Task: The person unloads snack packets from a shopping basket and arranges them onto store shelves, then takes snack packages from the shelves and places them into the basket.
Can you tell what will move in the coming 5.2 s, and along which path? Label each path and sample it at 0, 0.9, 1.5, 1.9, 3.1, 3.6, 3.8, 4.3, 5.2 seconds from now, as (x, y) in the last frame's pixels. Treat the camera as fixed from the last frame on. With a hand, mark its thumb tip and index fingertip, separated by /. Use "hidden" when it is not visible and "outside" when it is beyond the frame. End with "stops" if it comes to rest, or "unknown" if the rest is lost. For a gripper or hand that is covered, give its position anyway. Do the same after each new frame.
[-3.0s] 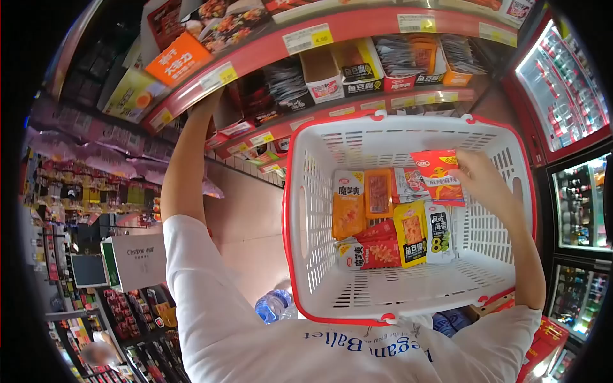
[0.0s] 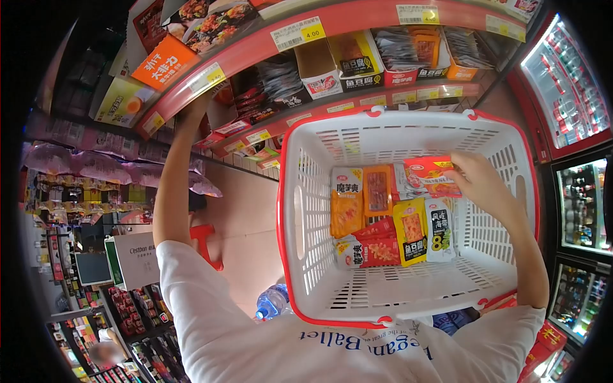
red and blue snack packet: (434, 176) (437, 179) (457, 264) (434, 216) (451, 195) (454, 192) (455, 195) (464, 208) (457, 199)
bunch of red and blue snack packets: hidden (190, 145) (371, 226) (429, 154) (451, 210) (452, 202) (453, 204) (460, 216) (450, 208)
left hand: (214, 81)/(202, 71) (170, 165)/(166, 169) (350, 200)/(336, 184) (439, 169)/(433, 147) (472, 208)/(462, 205) (469, 203)/(455, 197) (468, 205)/(454, 200) (473, 204)/(446, 220) (201, 104)/(198, 85)
right hand: (450, 173)/(449, 164) (455, 174)/(453, 161) (459, 252)/(466, 248) (445, 200)/(453, 187) (458, 170)/(463, 141) (473, 163)/(482, 138) (468, 175)/(475, 151) (467, 180)/(471, 154) (463, 152)/(461, 137)

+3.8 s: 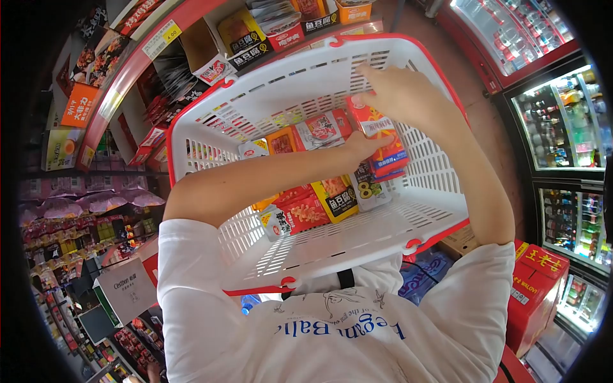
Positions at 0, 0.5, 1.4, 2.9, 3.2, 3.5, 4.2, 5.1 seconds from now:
red and blue snack packet: (377, 133) (387, 142) (376, 133) stops
bunch of red and blue snack packets: (378, 143) (385, 151) (365, 146) stops
bunch of red snack pouches: hidden hidden hidden hidden hidden hidden (127, 142) (116, 159)
left hand: (392, 138)/(380, 139) (394, 135)/(372, 161) (123, 126)/(118, 111) (120, 108)/(110, 102) (122, 108)/(110, 103) (122, 109)/(109, 103) (125, 139)/(112, 120) (115, 172)/(109, 157)
right hand: (358, 100)/(366, 75) (360, 106)/(362, 79) (332, 74)/(328, 62) (337, 81)/(336, 75) (337, 82)/(336, 75) (339, 81)/(337, 75) (336, 82)/(335, 76) (332, 83)/(331, 77)

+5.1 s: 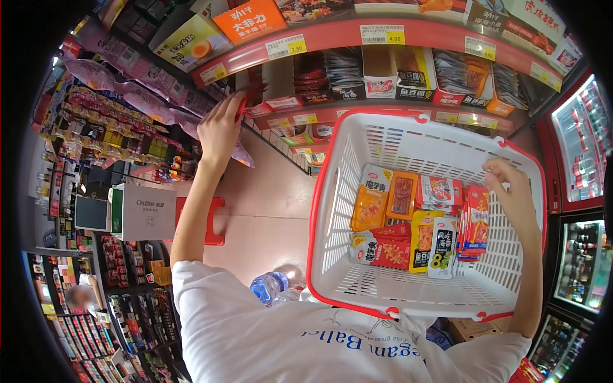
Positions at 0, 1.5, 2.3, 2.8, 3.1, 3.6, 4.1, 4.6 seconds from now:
bunch of red snack pouches: (247, 100) (416, 222) (381, 220) (376, 226) stops
left hand: (238, 111)/(241, 93) (325, 104)/(333, 91) (270, 71)/(253, 52) (266, 89)/(266, 81) (262, 95)/(262, 92) (268, 89)/(268, 90) (267, 84)/(269, 86) (264, 78)/(262, 76)
right hand: (490, 177)/(489, 171) (416, 214)/(414, 207) (382, 215)/(384, 204) (375, 221)/(378, 208) (378, 221)/(381, 208) stops

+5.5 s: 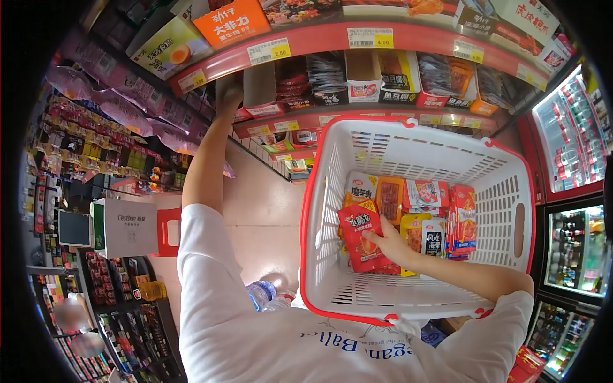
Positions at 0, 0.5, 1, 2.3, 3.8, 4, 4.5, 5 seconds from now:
bunch of red snack pouches: (364, 236) (362, 237) (362, 237) (368, 208) (360, 244) stops
red snack pouch: hidden hidden hidden (251, 164) (359, 240) stops
left hand: (238, 80)/(239, 81) (239, 85)/(237, 87) (235, 81)/(229, 86) (225, 170)/(227, 156) (353, 199)/(343, 159) (353, 199)/(349, 166) stops
right hand: (363, 232)/(367, 219) (362, 233)/(367, 222) (361, 235)/(365, 222) (376, 199)/(372, 180) (361, 232)/(363, 221) (358, 235)/(362, 218) (362, 240)/(363, 223) (360, 239)/(363, 224)

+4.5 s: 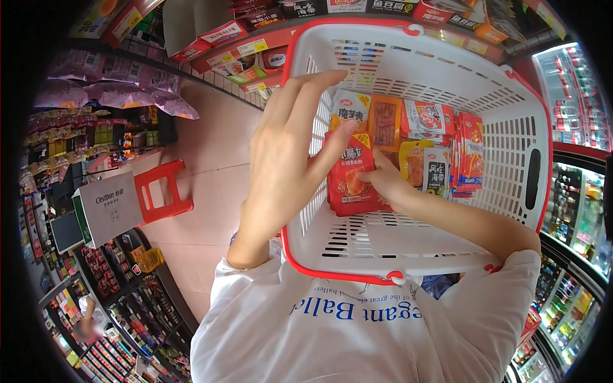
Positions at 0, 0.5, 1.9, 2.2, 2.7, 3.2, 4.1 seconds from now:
bunch of red snack pouches: (351, 178) (349, 178) (361, 187) (361, 187) (361, 187) (361, 187) (350, 180)
red snack pouch: (351, 172) (348, 172) (360, 182) (360, 182) (360, 182) (360, 182) (349, 176)
left hand: (348, 124)/(339, 80) (348, 123)/(341, 81) (346, 125)/(349, 95) unknown

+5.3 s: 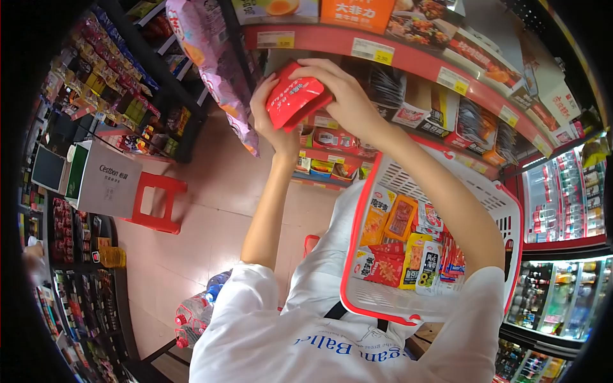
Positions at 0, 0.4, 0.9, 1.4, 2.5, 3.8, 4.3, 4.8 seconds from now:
bunch of red snack pouches: (299, 100) (289, 80) (286, 74) (284, 73) (281, 72) (295, 71) stops
red snack pouch: (295, 95) (287, 75) (285, 70) (284, 71) (281, 69) (295, 68) stops
left hand: (290, 94)/(276, 81) (273, 86)/(265, 65) (271, 78)/(267, 67) (274, 86)/(260, 68) (287, 86)/(260, 66) (419, 190)/(427, 183) (416, 246)/(426, 226) (417, 248)/(422, 228)
right hand: (318, 98)/(297, 75) (298, 81)/(288, 61) (293, 72)/(303, 65) (293, 66)/(305, 66) (295, 76)/(304, 72) (444, 213)/(440, 202) (419, 255)/(420, 242) (397, 279)/(399, 248)

